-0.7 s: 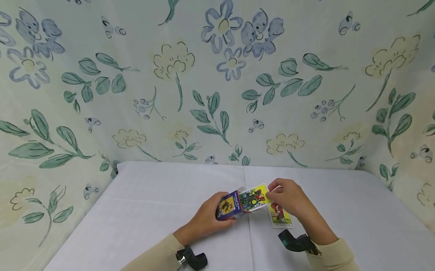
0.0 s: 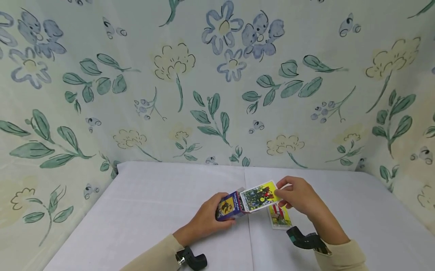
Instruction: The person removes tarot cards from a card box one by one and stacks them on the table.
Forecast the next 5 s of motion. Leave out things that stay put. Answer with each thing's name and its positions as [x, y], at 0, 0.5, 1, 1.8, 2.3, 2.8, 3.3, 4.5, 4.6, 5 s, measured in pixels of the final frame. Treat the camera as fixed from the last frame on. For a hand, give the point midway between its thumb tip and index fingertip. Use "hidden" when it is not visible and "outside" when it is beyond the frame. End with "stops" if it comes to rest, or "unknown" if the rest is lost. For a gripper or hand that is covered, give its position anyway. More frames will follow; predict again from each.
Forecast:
yellow and green tarot card: [260, 196] [267, 194] [269, 189] [280, 185] [282, 186] [285, 190] [282, 198] [278, 209] stops
right hand: [280, 191] [286, 186] [290, 186] [296, 181] [296, 182] [296, 181] [295, 187] [287, 202] stops

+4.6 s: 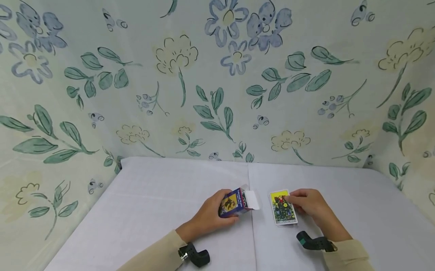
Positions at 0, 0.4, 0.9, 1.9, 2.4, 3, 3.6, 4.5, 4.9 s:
yellow and green tarot card: [283, 207] [284, 208] [286, 209] [287, 210] [286, 210] [285, 215] stops
right hand: [292, 199] [292, 201] [294, 203] [295, 202] [295, 202] [295, 202] [291, 195] [270, 187] [260, 190]

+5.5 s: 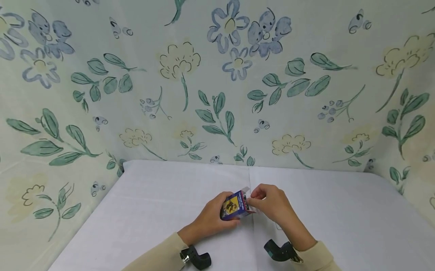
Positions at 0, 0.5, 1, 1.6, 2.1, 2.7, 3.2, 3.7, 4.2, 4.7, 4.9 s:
red and black Devil tarot card: hidden hidden [248, 200] [252, 202] [255, 200] [257, 198] [262, 196] [269, 192] [275, 188] [279, 190] [282, 187]
right hand: [253, 200] [253, 201] [254, 202] [260, 200] [268, 195] [273, 192] [280, 189] [287, 184] [295, 182] [296, 185] [297, 180]

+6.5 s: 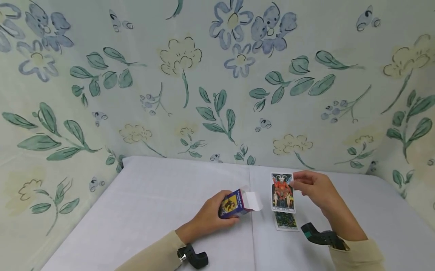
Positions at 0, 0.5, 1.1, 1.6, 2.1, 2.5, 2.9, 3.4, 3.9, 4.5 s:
blue tarot card box: [231, 204] [231, 205] [231, 205] [231, 205] [231, 205] [231, 205] [231, 205] [231, 205] [230, 203] [226, 195]
red and black Devil tarot card: [283, 192] [288, 197] [286, 206] [285, 209] [285, 210] stops
left hand: [241, 208] [240, 209] [240, 208] [240, 208] [240, 208] [240, 208] [240, 208] [240, 208] [238, 206] [231, 196]
right hand: [295, 180] [297, 185] [295, 194] [294, 199] [296, 201] stops

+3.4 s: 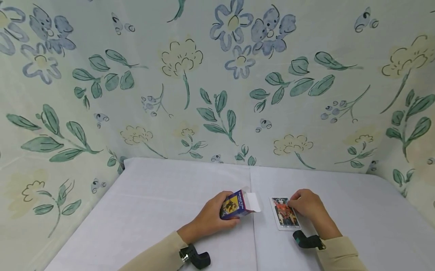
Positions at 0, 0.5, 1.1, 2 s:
blue tarot card box: [232, 205] [232, 204] [228, 196] [226, 195]
left hand: [241, 208] [240, 206] [232, 196] [228, 194]

